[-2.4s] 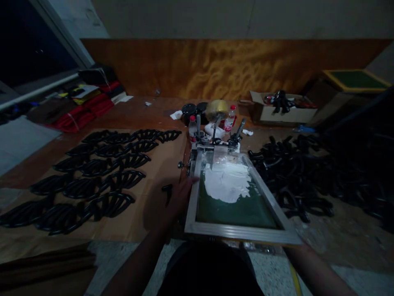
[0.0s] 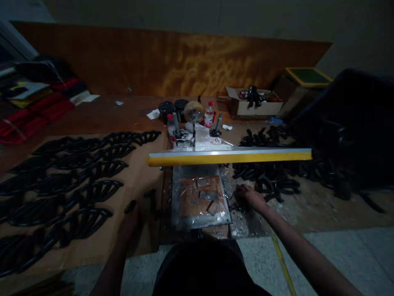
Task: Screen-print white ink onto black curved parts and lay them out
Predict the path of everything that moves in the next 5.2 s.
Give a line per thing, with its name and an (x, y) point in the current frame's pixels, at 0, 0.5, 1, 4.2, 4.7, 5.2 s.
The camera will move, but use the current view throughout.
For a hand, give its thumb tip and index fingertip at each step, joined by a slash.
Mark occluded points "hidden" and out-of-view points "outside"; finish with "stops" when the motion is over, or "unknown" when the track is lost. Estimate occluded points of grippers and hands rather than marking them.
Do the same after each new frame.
aluminium screen printing frame: (222, 155) (222, 155) (216, 186) (221, 153) (209, 190) (204, 190)
ink squeegee: (202, 136) (202, 136) (202, 136) (202, 136) (202, 136) (200, 194)
black curved part: (130, 208) (135, 206) (142, 204) stops
black curved part: (239, 197) (217, 185) hidden hidden hidden hidden
left hand: (136, 207)/(139, 210) (149, 187)/(149, 194) (171, 178)/(179, 178) (160, 146)/(168, 145) (177, 189)/(179, 184) (182, 195)/(181, 187)
right hand: (244, 195)/(237, 194) (228, 187)/(219, 181) (230, 170)/(224, 176) (201, 198)/(191, 188) (230, 166)/(228, 158) (209, 195)/(204, 195)

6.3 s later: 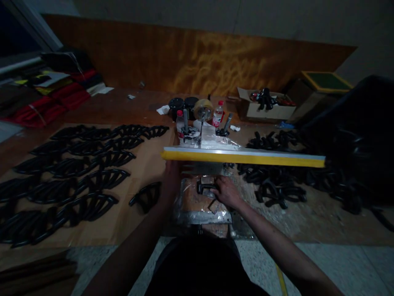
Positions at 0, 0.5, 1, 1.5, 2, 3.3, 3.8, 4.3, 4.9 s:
aluminium screen printing frame: (231, 154) (229, 152) (229, 152) (222, 175) (210, 189) (231, 154) stops
ink squeegee: (208, 133) (208, 133) (208, 133) (208, 133) (201, 173) (208, 134) stops
black curved part: hidden (244, 170) (223, 178) hidden hidden (206, 187) hidden hidden hidden
bunch of black curved parts: hidden hidden hidden (142, 199) (142, 199) (142, 199) (142, 199) (140, 198) (131, 200)
black curved part: hidden hidden hidden hidden hidden hidden hidden (248, 171) (202, 188)
right hand: (214, 186)/(217, 184) (241, 175)/(237, 174) (224, 179)/(222, 175) (225, 181)/(221, 183) (210, 179)/(206, 177) (213, 187)/(215, 184) (239, 180)/(237, 179) (250, 178)/(253, 172) (212, 191)/(204, 186)

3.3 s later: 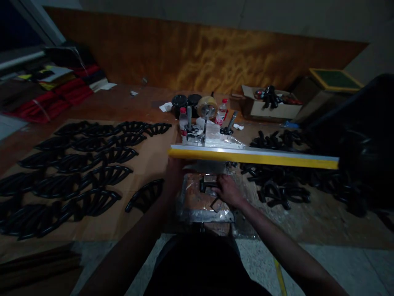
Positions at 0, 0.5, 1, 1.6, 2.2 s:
bunch of black curved parts: (146, 195) (146, 195) (143, 195) (135, 198) (89, 175)
black curved part: hidden hidden (251, 170) (205, 187) (204, 184)
right hand: (215, 186)/(218, 183) (242, 179)/(240, 178) (253, 177)/(256, 172) (215, 190)/(207, 185) (141, 199)/(135, 185)

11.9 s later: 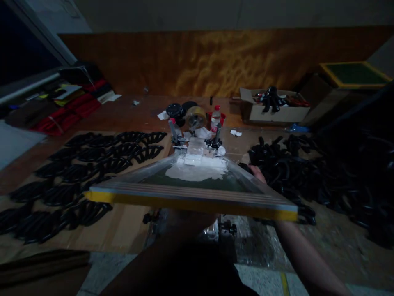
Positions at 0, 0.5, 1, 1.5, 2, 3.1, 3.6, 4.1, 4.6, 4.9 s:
aluminium screen printing frame: (196, 181) (203, 178) (199, 205) (201, 202) (203, 200) (212, 187) (213, 166) (213, 166) (221, 165) (206, 202)
ink squeegee: (195, 150) (195, 150) (195, 150) (182, 190) (173, 207) (162, 166) stops
black curved part: hidden (193, 195) hidden hidden hidden hidden (175, 214) (144, 202) (137, 207) (130, 212)
black curved part: hidden hidden hidden hidden hidden hidden hidden (235, 196) (192, 202) hidden

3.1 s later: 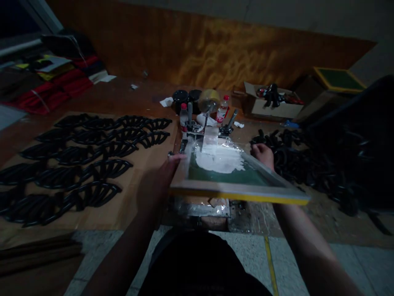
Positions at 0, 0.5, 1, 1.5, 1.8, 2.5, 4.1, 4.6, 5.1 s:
aluminium screen printing frame: (225, 169) (224, 152) (224, 152) (235, 149) (217, 183) (213, 182) (236, 149) (236, 149) (221, 178)
ink squeegee: (210, 140) (210, 140) (210, 140) (210, 140) (210, 140) (207, 183) (212, 128) stops
black curved part: hidden (190, 193) (154, 185) stops
black curved part: hidden hidden (242, 178) (206, 183) hidden hidden (139, 189) (142, 189) (146, 190)
black curved part: hidden hidden hidden hidden hidden hidden (237, 176) (205, 182) hidden
right hand: (247, 146)/(243, 149) (203, 192)/(201, 192) (248, 184)/(246, 182) (211, 188)/(203, 181) unknown

